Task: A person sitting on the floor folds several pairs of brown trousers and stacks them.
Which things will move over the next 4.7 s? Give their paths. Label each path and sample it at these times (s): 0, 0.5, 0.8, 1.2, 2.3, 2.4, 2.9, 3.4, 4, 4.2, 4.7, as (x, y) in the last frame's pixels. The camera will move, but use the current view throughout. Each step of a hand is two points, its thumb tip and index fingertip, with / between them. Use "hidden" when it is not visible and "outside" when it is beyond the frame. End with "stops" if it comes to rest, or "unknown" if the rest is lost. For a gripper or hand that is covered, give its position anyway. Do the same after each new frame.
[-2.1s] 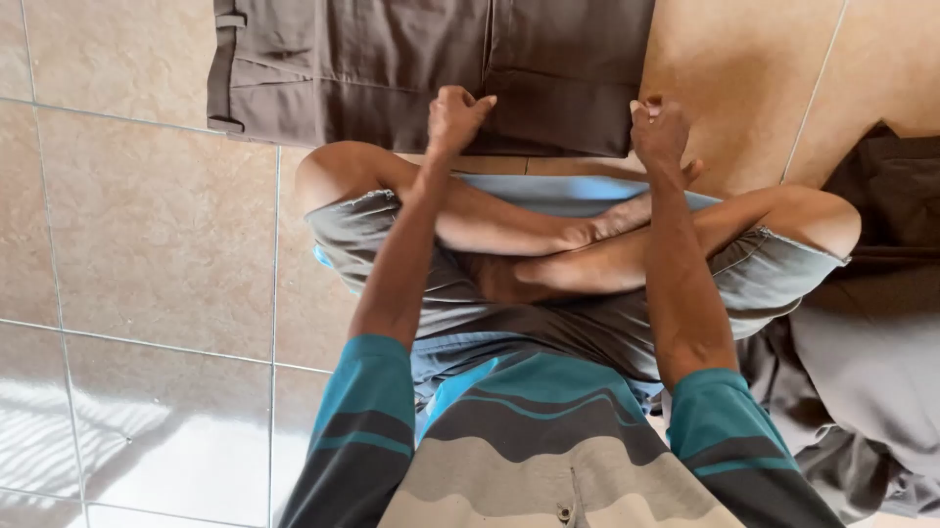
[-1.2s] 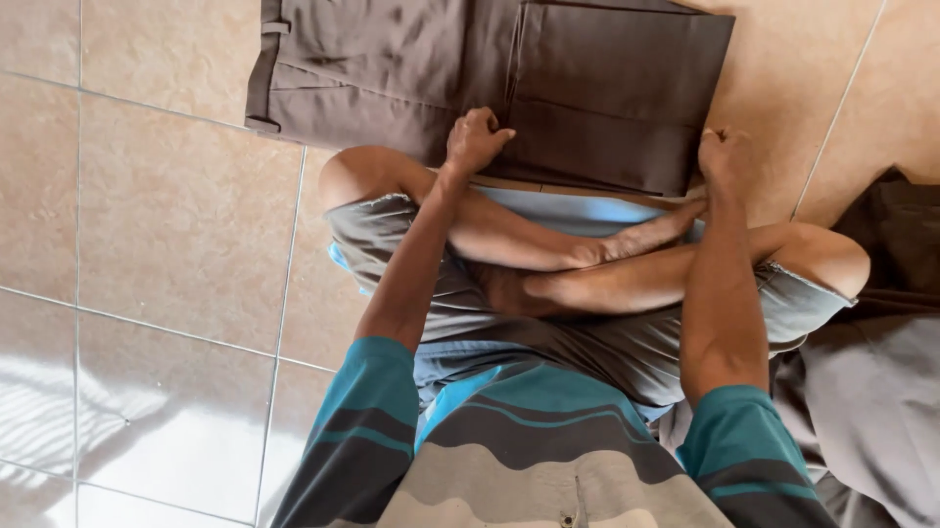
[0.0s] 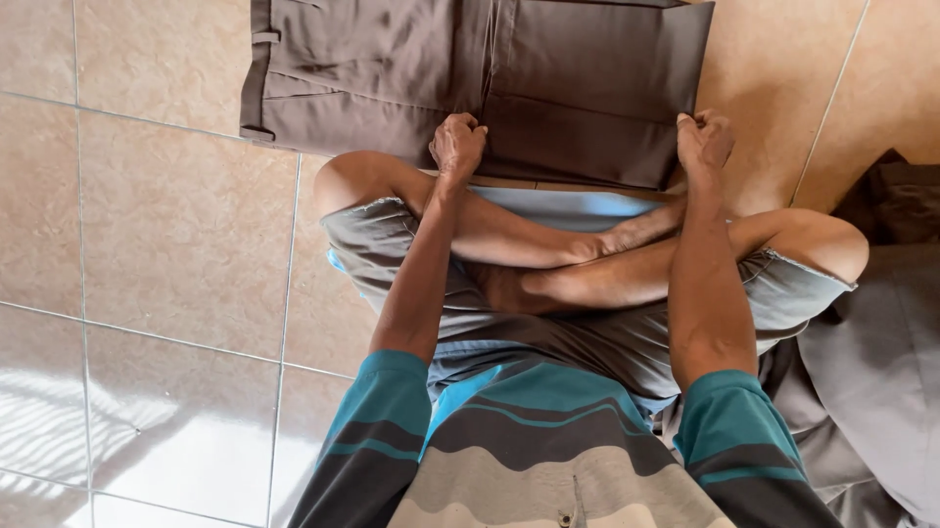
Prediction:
brown trousers: (473, 81) (472, 71) (474, 72) (470, 78) (489, 79) (488, 81) (486, 80) (485, 79) (481, 73) (485, 76) (541, 75)
left hand: (483, 128)/(477, 127) (485, 128)/(480, 126) (486, 131)/(481, 130) (488, 130)/(479, 129) (512, 100)/(493, 104) (513, 106)/(496, 108) (504, 105)/(498, 113) (512, 101)/(499, 107) (507, 106)/(508, 97) (501, 119)/(512, 98) (570, 126)/(572, 120)
right hand: (683, 117)/(691, 119) (660, 87)/(710, 54) (666, 81)/(697, 49) (670, 117)/(692, 111) (692, 116)/(707, 127) (694, 115)/(712, 128) (690, 120)/(712, 118) (689, 117)/(713, 115) (689, 130)/(703, 130) (697, 110)/(711, 113) outside

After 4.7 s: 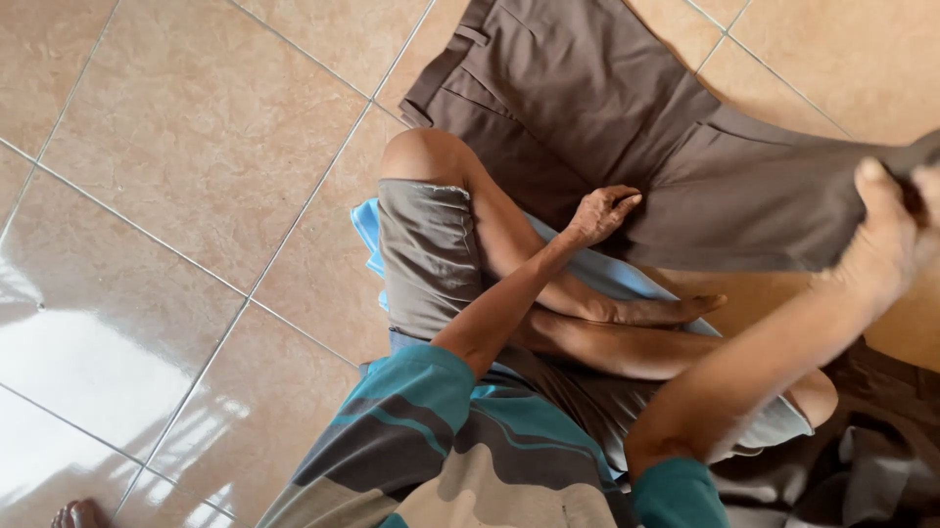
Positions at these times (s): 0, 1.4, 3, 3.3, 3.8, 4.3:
brown trousers: (646, 147) (636, 140) (682, 77) (674, 106) (631, 119) (663, 128)
left hand: (640, 198)/(639, 193) (540, 112)/(527, 113) (747, 54)/(778, 83) (665, 190)/(702, 183) (546, 147)/(521, 134) (544, 105)/(523, 93)
right hand: (873, 168)/(911, 169) (706, 206)/(707, 207) (791, 73)/(784, 48) (714, 198)/(689, 188) (614, 186)/(621, 205) (699, 217)/(711, 223)

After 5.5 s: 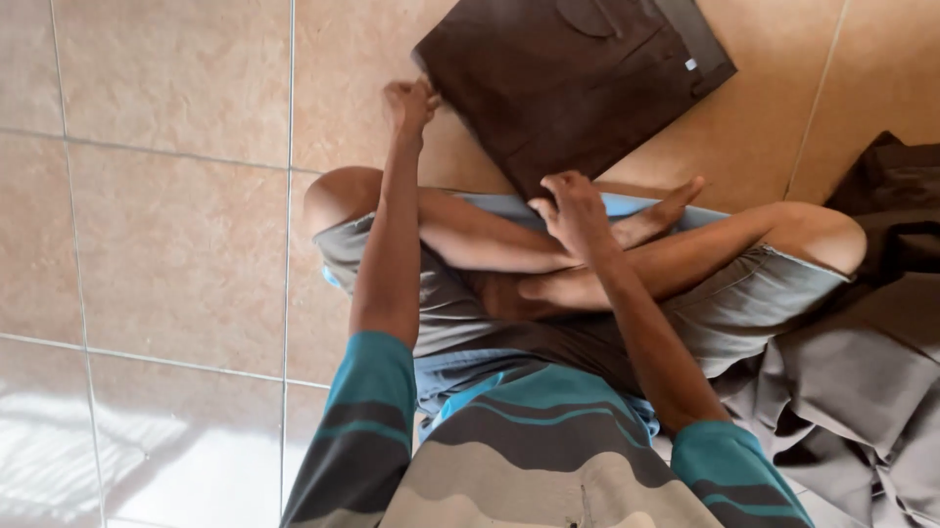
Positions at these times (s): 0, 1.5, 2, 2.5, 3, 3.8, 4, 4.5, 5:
brown trousers: (570, 76) (529, 52) (534, 61) (534, 53) (527, 48) (535, 76) (529, 83) stops
left hand: (425, 74)/(426, 99) (438, 120)/(428, 123) (439, 124)/(428, 125) (432, 88)/(420, 43) (431, 28)/outside (426, 123)/(420, 117) (433, 128)/(418, 120) (427, 143)/(410, 98) (437, 144)/(420, 100)
right hand: (534, 200)/(544, 184) (641, 106)/(669, 103) (650, 111)/(663, 104) (582, 135)/(612, 93) (574, 132)/(609, 92) (622, 141)/(641, 132) (626, 147)/(633, 142) (615, 151)/(622, 118) (631, 111)/(645, 109)

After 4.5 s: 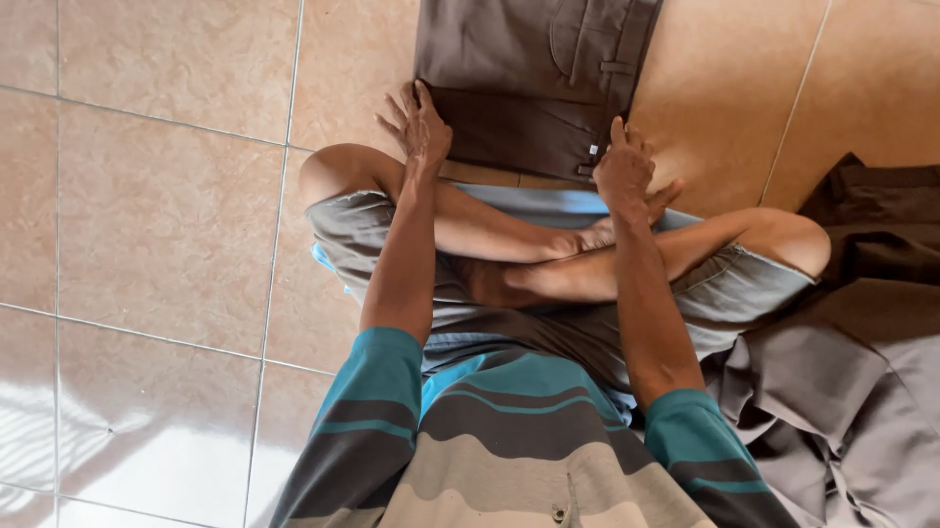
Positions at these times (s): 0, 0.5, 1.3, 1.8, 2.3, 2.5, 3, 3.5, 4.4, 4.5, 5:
brown trousers: (529, 81) (532, 77) (534, 58) (541, 59) (537, 75) (534, 70) (534, 70) (539, 68) stops
left hand: (429, 128)/(416, 82) (439, 129)/(425, 85) (535, 117)/(536, 74) (480, 105)/(457, 54) (436, 94)/(426, 68) (439, 98)/(426, 69) (430, 105)/(416, 100) (429, 89)/(408, 90) (437, 84)/(414, 87) (437, 84)/(414, 87) (444, 87)/(418, 85)
right hand: (609, 148)/(618, 118) (627, 112)/(641, 112) (555, 129)/(580, 90) (551, 130)/(576, 92) (615, 120)/(626, 110) (615, 109)/(643, 87) (616, 112)/(632, 129) (625, 105)/(638, 116) (621, 105)/(645, 106) stops

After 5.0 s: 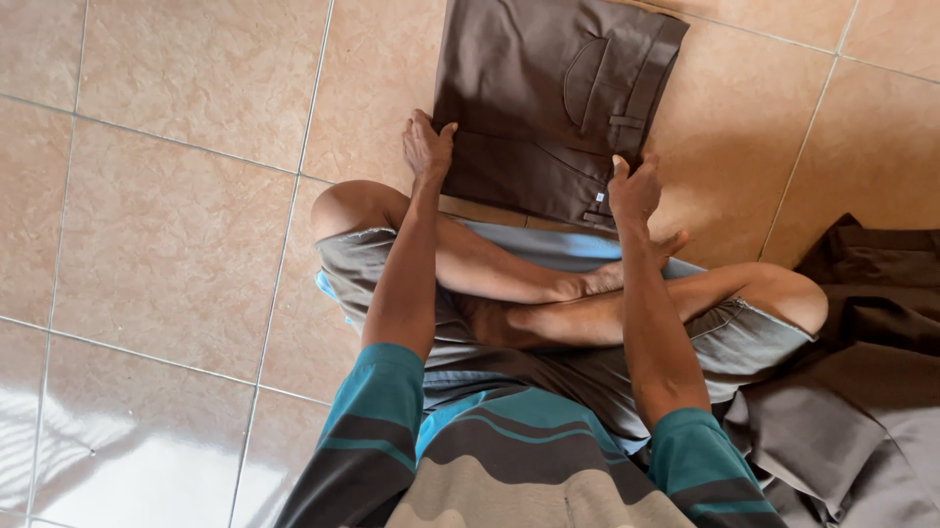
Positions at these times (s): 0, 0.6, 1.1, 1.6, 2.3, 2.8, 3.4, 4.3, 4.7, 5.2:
brown trousers: (552, 109) (549, 108) (524, 103) (228, 187) (69, 367) (176, 318) (171, 323) (231, 293) stops
left hand: (455, 125)/(429, 120) (455, 118)/(432, 110) (422, 96)/(410, 106) (103, 212)/(111, 227) (51, 446)/(80, 455) (215, 388)/(223, 398) (225, 392)/(196, 426) (668, 267)/(657, 205) outside outside
right hand: (621, 155)/(650, 153) (619, 140)/(649, 136) (607, 106)/(632, 85) (338, 84)/(351, 87) (110, 262)/(91, 239) (270, 273)/(237, 255) (240, 279)/(214, 253) (782, 348)/(847, 338) outside (790, 461)/outside

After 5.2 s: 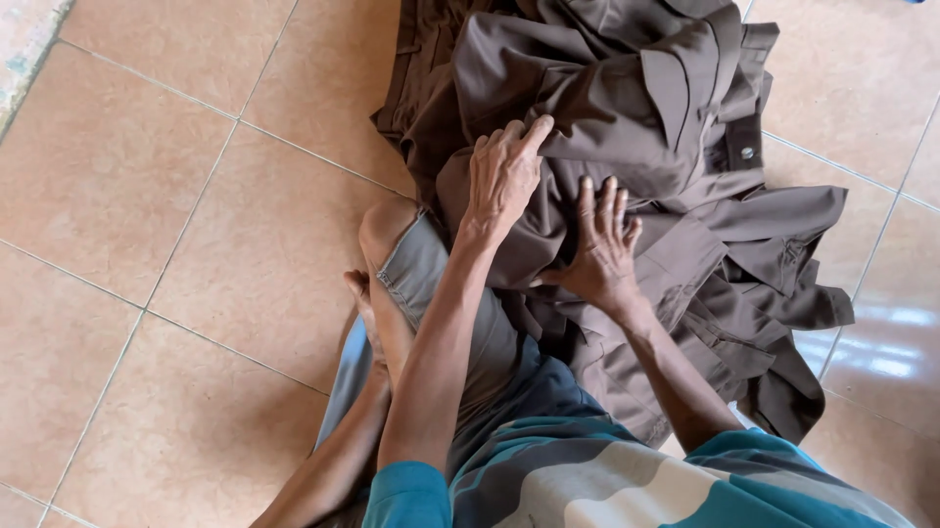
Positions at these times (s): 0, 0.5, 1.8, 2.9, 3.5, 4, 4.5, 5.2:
brown trousers: (595, 132) (586, 157) (254, 333) (223, 435) (199, 480) (259, 380) (268, 380) (259, 402)
left hand: (541, 150)/(549, 120) (499, 173)/(521, 121) (225, 481)/(219, 493) (280, 447)/(246, 445) outside (237, 378)/(192, 393) (271, 367)/(231, 368) (297, 392)/(275, 388)
right hand: (536, 289)/(587, 179) (511, 241)/(523, 231) (293, 438)/(282, 431) (243, 375)/(227, 341) (287, 370)/(319, 352) (261, 328)/(239, 287) (320, 351)/(341, 329) (246, 354)/(240, 350)

